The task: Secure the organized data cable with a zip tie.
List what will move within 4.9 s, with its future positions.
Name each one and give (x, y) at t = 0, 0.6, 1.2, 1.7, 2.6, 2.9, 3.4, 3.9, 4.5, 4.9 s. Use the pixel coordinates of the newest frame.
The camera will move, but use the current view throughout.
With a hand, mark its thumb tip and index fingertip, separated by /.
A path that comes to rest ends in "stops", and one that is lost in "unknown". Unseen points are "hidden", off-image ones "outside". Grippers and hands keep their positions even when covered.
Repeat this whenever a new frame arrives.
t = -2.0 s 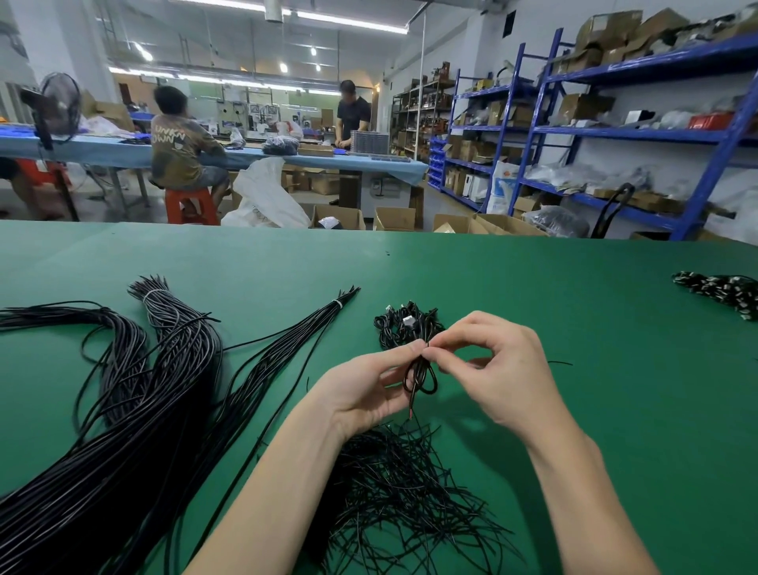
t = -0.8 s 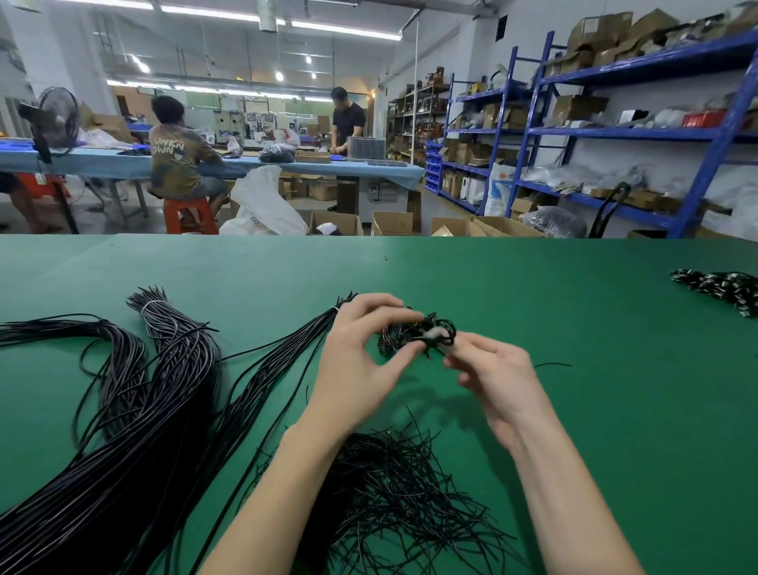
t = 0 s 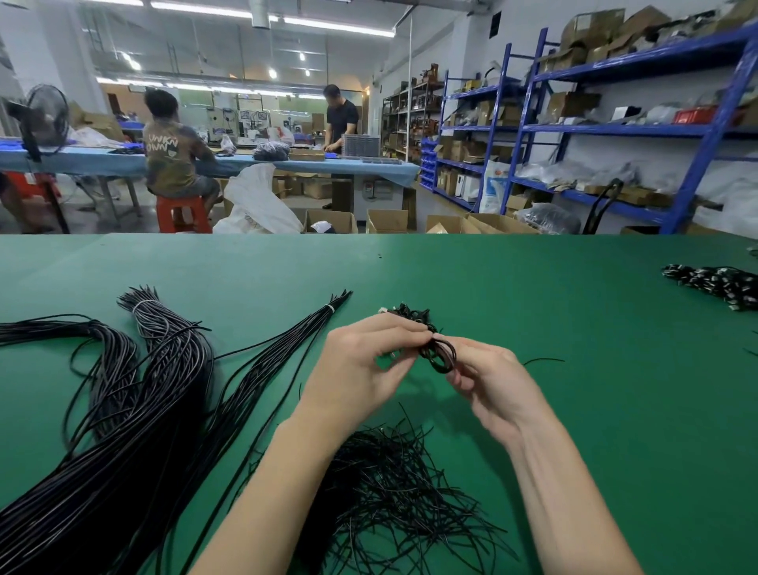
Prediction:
black USB data cable: (436, 349) (410, 351) (404, 336) (392, 331) (391, 343) (391, 363) (392, 371) (392, 364) (382, 372) (380, 371)
short black zip tie: (413, 344) (415, 348) (406, 332) (398, 336) (396, 337) (399, 353) (397, 361) (400, 367) (391, 370) (390, 364)
left hand: (412, 345)/(424, 331) (412, 354)/(414, 346) (402, 343)/(409, 329) (394, 339)/(396, 328) (390, 335)/(390, 330) (397, 353)/(394, 350) (398, 368)/(400, 367) (392, 370)/(397, 353) (388, 373)/(385, 364) (386, 366)/(386, 364)
right hand: (431, 348)/(426, 346) (417, 345)/(422, 344) (410, 331)/(412, 331) (402, 337)/(398, 338) (404, 332)/(405, 332) (405, 349)/(402, 353) (402, 358)/(401, 366) (399, 371)/(398, 377) (398, 364)/(397, 379) (399, 367)/(394, 359)

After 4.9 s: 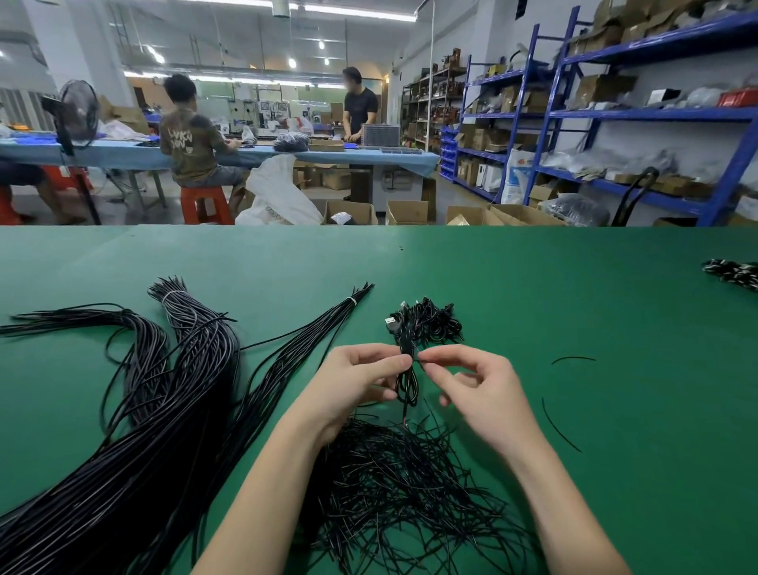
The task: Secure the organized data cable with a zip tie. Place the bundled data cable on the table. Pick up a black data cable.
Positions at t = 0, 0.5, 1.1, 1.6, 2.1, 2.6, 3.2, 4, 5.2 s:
black USB data cable: (406, 368) (415, 358) (410, 355) (410, 358) (379, 346) (405, 324) (401, 332) stops
black USB data cable: hidden hidden hidden (288, 422) (288, 422) (288, 422) (288, 422) (288, 422) (357, 373)
left hand: (412, 363)/(411, 360) (418, 358)/(419, 346) (412, 351)/(410, 341) (418, 355)/(412, 343) (386, 333)/(378, 333) (397, 343)/(403, 319) (403, 364)/(408, 363) (375, 376)/(357, 373) (358, 334)/(347, 326)
right hand: (426, 364)/(421, 355) (423, 361)/(421, 366) (423, 347)/(419, 359) (422, 354)/(421, 381) (423, 371)/(412, 389) (421, 372)/(412, 380) (423, 374)/(413, 384) (419, 347)/(409, 351) (347, 391)/(354, 384)

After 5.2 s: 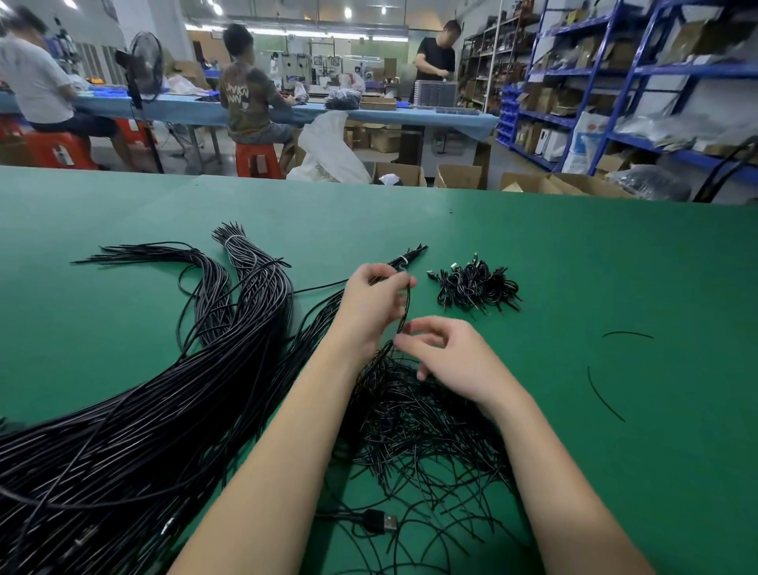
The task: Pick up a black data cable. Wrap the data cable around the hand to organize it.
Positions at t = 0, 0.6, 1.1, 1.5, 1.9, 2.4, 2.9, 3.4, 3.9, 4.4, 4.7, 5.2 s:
black USB data cable: (403, 320) (426, 316) (448, 320) (480, 301) (478, 287) (462, 311) (456, 313) (468, 310) (501, 292) (451, 339) (452, 344) (452, 333)
left hand: (406, 284)/(396, 275) (386, 296)/(373, 271) (404, 294)/(372, 277) (401, 293)/(371, 276) (386, 274)/(367, 269) (452, 326)/(449, 341) (463, 317)/(461, 323) (437, 272)/(443, 263) (474, 263)/(467, 304) (432, 239)/(467, 235) (437, 243)/(478, 235) (434, 228)/(503, 240)
right hand: (393, 335)/(399, 330) (429, 287)/(426, 284) (442, 301)/(433, 293) (479, 276)/(472, 256) (502, 278)/(503, 275) (493, 310)/(485, 322) (454, 321)/(451, 318) (481, 340)/(471, 326) (481, 281)/(464, 296) (456, 325)/(437, 370) (457, 339)/(452, 379) (453, 330)/(475, 377)

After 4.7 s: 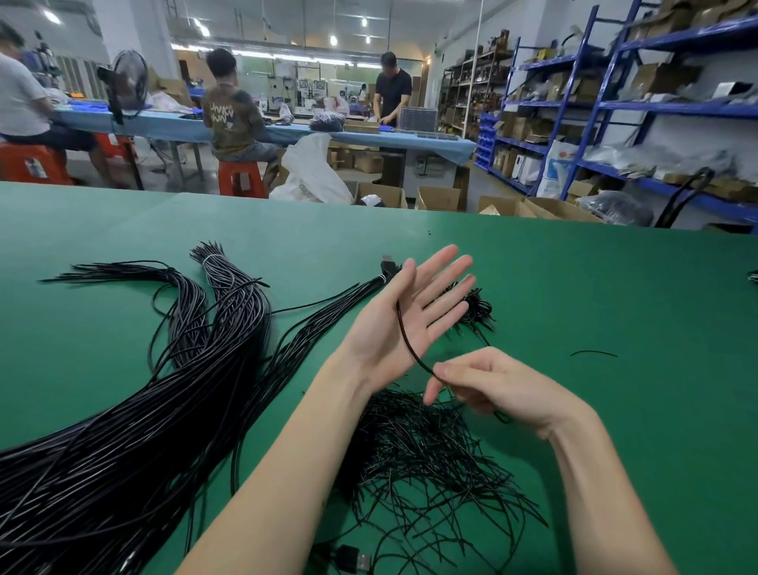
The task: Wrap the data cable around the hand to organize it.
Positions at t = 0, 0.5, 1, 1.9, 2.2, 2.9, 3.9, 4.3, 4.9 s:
black USB data cable: (424, 365) (424, 355) (406, 348) (392, 326) (410, 341) (382, 297) (392, 301) (395, 303) (418, 350)
left hand: (411, 266)/(450, 259) (407, 253)/(471, 265) (431, 283)/(474, 333) (389, 255)/(460, 292) (422, 291)/(455, 341) (346, 239)/(413, 240) (373, 252)/(420, 273) (405, 272)/(423, 271) (457, 354)/(484, 357)
right hand: (429, 360)/(425, 399) (425, 352)/(447, 397) (430, 293)/(437, 299) (425, 358)/(457, 382) (430, 311)/(451, 314) (415, 352)/(418, 382) (413, 309)/(411, 311) (420, 327)/(420, 327) (386, 303)/(380, 309)

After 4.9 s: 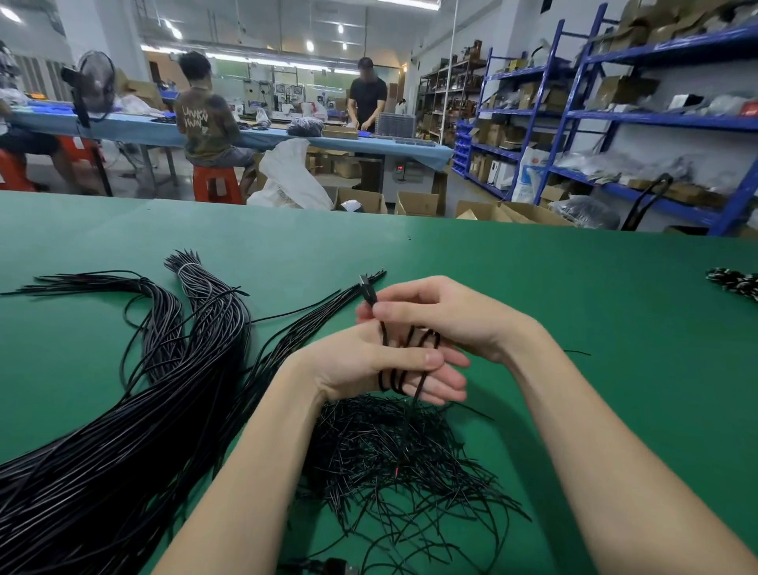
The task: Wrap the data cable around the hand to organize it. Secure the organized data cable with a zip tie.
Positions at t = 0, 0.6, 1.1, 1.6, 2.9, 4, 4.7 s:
black USB data cable: (402, 356) (396, 353) (400, 346) (419, 341) (421, 325) (415, 327) (424, 326)
left hand: (439, 359)/(466, 361) (431, 356)/(456, 358) (430, 347)/(446, 355) (431, 321)/(439, 340) (426, 287)/(439, 330) (420, 306)/(437, 331) (425, 305)/(444, 327)
right hand: (369, 310)/(363, 316) (373, 306)/(379, 321) (402, 304)/(415, 327) (421, 298)/(427, 322) (420, 286)/(413, 294) (423, 291)/(429, 307) (433, 283)/(434, 278)

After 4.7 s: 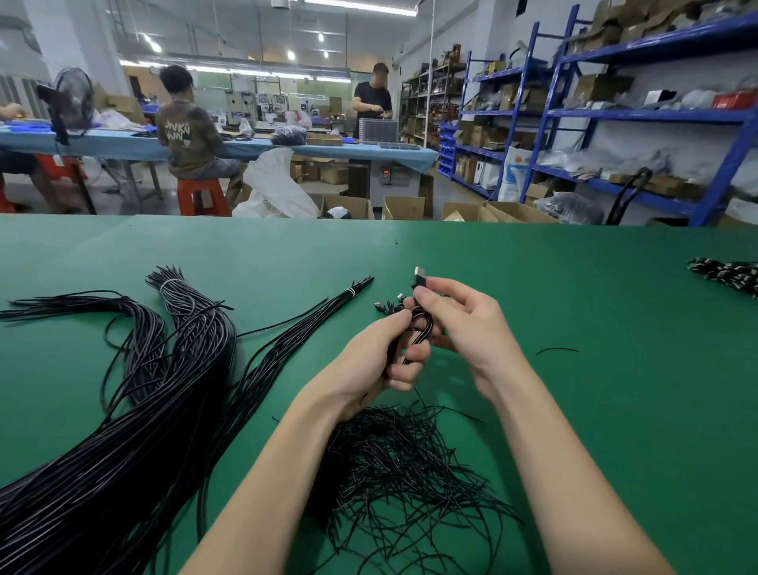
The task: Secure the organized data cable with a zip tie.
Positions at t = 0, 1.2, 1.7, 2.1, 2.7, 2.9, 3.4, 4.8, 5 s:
black USB data cable: (410, 333) (409, 341) (383, 328) (378, 320) (428, 335) (429, 333) (436, 336) stops
short black zip tie: hidden hidden (406, 424) (427, 398) (437, 351) (427, 337) (431, 342) (445, 341) (441, 343)
left hand: (410, 312)/(430, 333) (413, 342)/(405, 342) (390, 322)/(388, 321) (381, 317)/(381, 314) (423, 339)/(421, 337) (423, 339)/(421, 338) (426, 340)/(431, 340) (428, 325)/(441, 330) (430, 325)/(448, 330)
right hand: (417, 290)/(418, 284) (416, 324)/(413, 323) (400, 429)/(410, 424) (423, 383)/(424, 388) (433, 338)/(435, 337) (426, 339)/(429, 337) (430, 346)/(437, 341) (440, 351)/(438, 349) (440, 351)/(436, 351)

